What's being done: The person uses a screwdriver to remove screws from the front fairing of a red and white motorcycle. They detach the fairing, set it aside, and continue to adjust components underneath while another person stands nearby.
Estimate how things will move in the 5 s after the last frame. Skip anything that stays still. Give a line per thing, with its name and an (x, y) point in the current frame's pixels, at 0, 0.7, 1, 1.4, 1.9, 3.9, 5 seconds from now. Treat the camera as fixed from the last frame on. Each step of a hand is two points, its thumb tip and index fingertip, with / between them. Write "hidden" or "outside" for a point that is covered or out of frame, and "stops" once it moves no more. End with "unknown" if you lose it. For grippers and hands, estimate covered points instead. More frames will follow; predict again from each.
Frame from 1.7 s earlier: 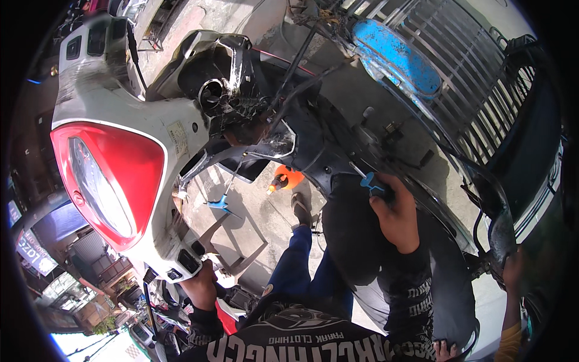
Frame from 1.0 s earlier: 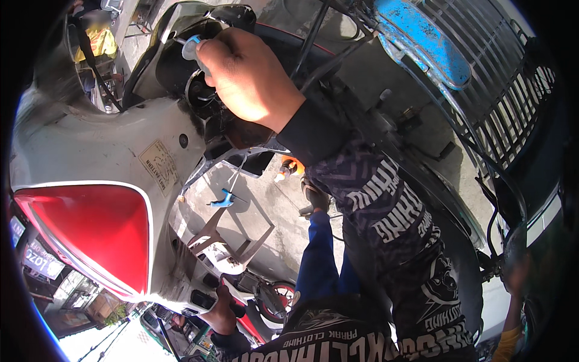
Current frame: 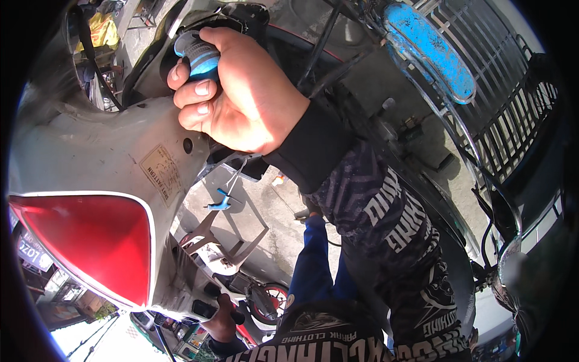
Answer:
blue and black screwdriver: (194, 52) (205, 44) (205, 41) (206, 68) (199, 45) (205, 40) (235, 49)
left hand: (222, 296)/(219, 296) (241, 299)/(229, 290) (243, 298)/(229, 288) (268, 315)/(225, 313) unknown
right hand: (203, 41)/(192, 60) (199, 50)/(201, 41) (197, 48)/(208, 37) (194, 44)/(193, 52) (189, 58)/(192, 55) (210, 50)/(202, 24) (240, 57)/(225, 3)

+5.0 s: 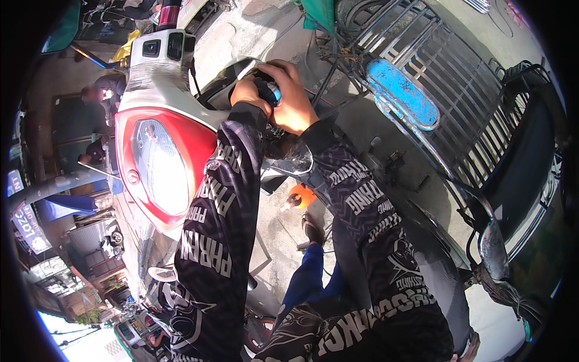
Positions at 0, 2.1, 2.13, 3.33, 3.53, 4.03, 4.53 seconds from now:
blue and black screwdriver: (271, 91) (269, 88) (268, 86) (268, 83) (268, 83) (261, 84) (296, 93)
left hand: (251, 75)/(260, 75) (244, 77)/(254, 75) (244, 77)/(254, 74) (248, 76)/(255, 71) (247, 77)/(254, 71) (243, 78)/(256, 72) (275, 106)/(271, 100)
right hand: (272, 96)/(268, 68) (277, 91)/(280, 83) (276, 92)/(280, 85) (271, 87)/(275, 82) (271, 89)/(274, 81) (274, 95)/(263, 87) (310, 91)/(299, 84)

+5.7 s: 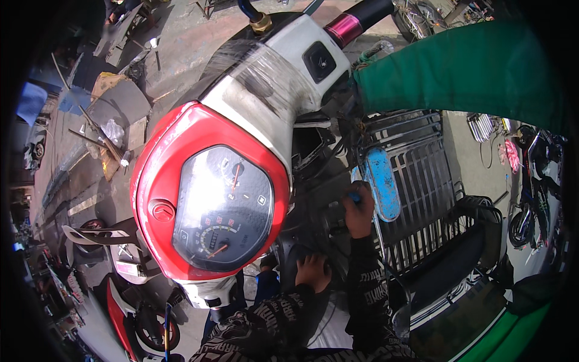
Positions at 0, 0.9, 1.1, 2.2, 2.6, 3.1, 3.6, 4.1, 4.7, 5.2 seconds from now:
blue and black screwdriver: (356, 196) (350, 235) (353, 228) (340, 217) (332, 218) (329, 218) (327, 218) (310, 229) (310, 225) (330, 181)
left hand: (327, 266)/(324, 257) (314, 217)/(312, 200) (315, 139)/(303, 118) (306, 139)/(299, 123) (308, 147)/(299, 119) (333, 129)/(312, 116) (326, 123)/(297, 113) (314, 126)/(302, 115) (307, 138)/(303, 123) (317, 130)/(310, 118)
right hand: (345, 200)/(349, 187) (354, 224)/(357, 212) (354, 222)/(357, 209) (339, 218)/(340, 205) (329, 219)/(331, 208) (328, 218)/(328, 206) (326, 219)/(325, 207) (309, 232)/(307, 218) (310, 228)/(309, 219) (333, 188)/(328, 176)

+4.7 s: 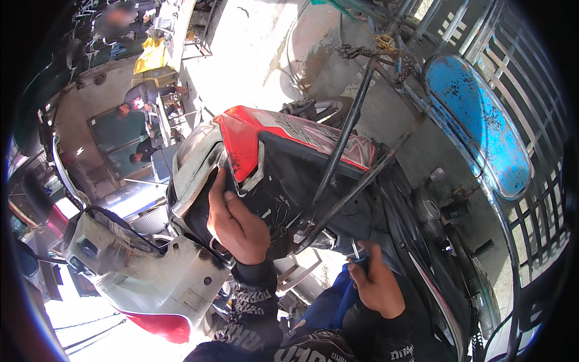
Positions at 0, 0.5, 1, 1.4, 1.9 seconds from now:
blue and black screwdriver: (359, 260) (309, 228) (264, 192) (251, 190) hidden
left hand: (225, 195)/(220, 170) (221, 179)/(220, 158) (217, 176)/(217, 155) (223, 175)/(222, 153) (227, 174)/(227, 148)
right hand: (354, 268)/(360, 248) (316, 241)/(313, 215) (270, 202)/(273, 186) (258, 200)/(259, 193) (252, 193)/(255, 181)

